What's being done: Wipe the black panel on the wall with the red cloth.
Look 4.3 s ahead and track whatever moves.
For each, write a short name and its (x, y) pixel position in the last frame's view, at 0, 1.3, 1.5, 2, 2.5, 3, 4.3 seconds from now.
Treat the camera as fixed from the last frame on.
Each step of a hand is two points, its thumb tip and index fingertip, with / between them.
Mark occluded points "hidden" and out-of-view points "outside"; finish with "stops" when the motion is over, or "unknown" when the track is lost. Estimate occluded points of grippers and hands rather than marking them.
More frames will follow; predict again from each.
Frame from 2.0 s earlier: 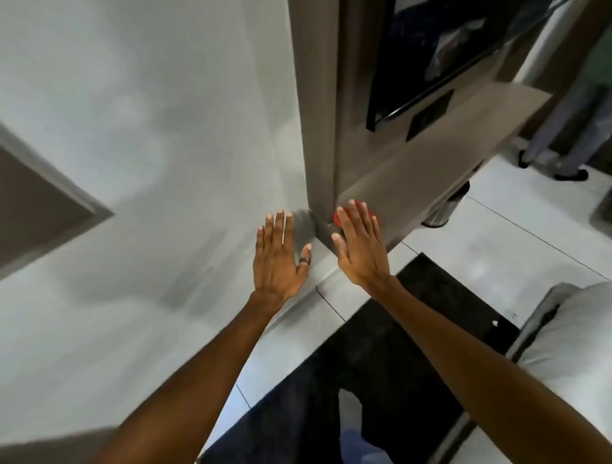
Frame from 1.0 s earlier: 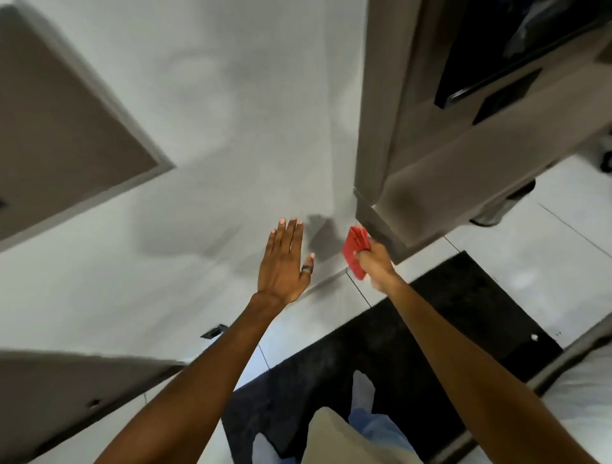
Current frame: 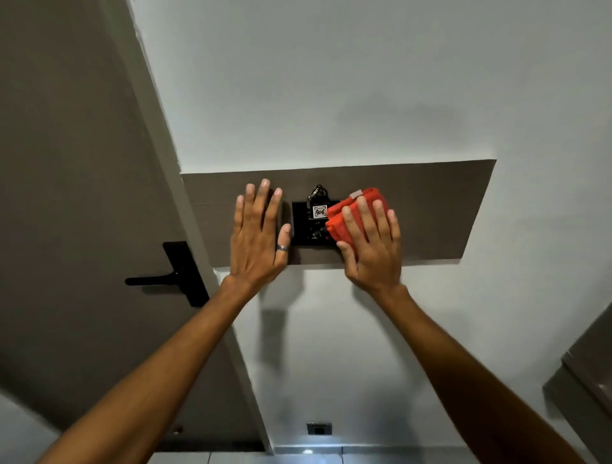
red cloth: (356, 216) (354, 211) (352, 203) (398, 189) (352, 202) (354, 209) (356, 219)
left hand: (282, 222)/(271, 187) (284, 207)/(268, 175) stops
right hand: (342, 234)/(352, 202) (341, 220)/(346, 197) (337, 215)/(339, 191) (383, 187)/(399, 168) (341, 208)/(353, 180) (343, 217)/(348, 191) (342, 227)/(351, 207)

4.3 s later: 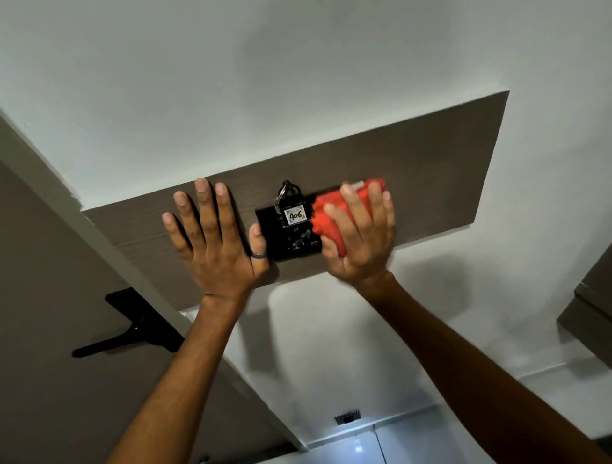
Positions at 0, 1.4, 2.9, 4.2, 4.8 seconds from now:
red cloth: (345, 212) (350, 202) (383, 200) (341, 232) (346, 216)
right hand: (329, 226)/(334, 197) (334, 206)/(331, 186) (381, 197)/(391, 173) (319, 242)/(328, 215) (329, 235)/(325, 209)

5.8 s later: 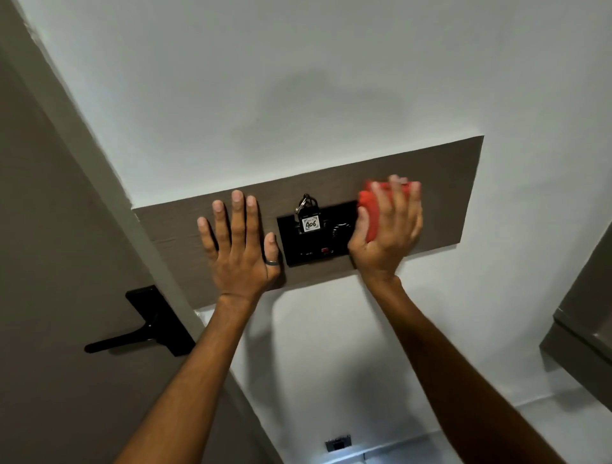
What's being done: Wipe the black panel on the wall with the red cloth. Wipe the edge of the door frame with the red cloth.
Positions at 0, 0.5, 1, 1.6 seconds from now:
red cloth: (384, 205) (354, 210) (398, 231) outside
left hand: (264, 231)/(241, 197) (264, 231)/(241, 198) (274, 237)/(248, 205) (538, 331)/(525, 299)
right hand: (368, 202)/(381, 182) (332, 219)/(342, 190) (396, 238)/(402, 208) outside/(602, 333)

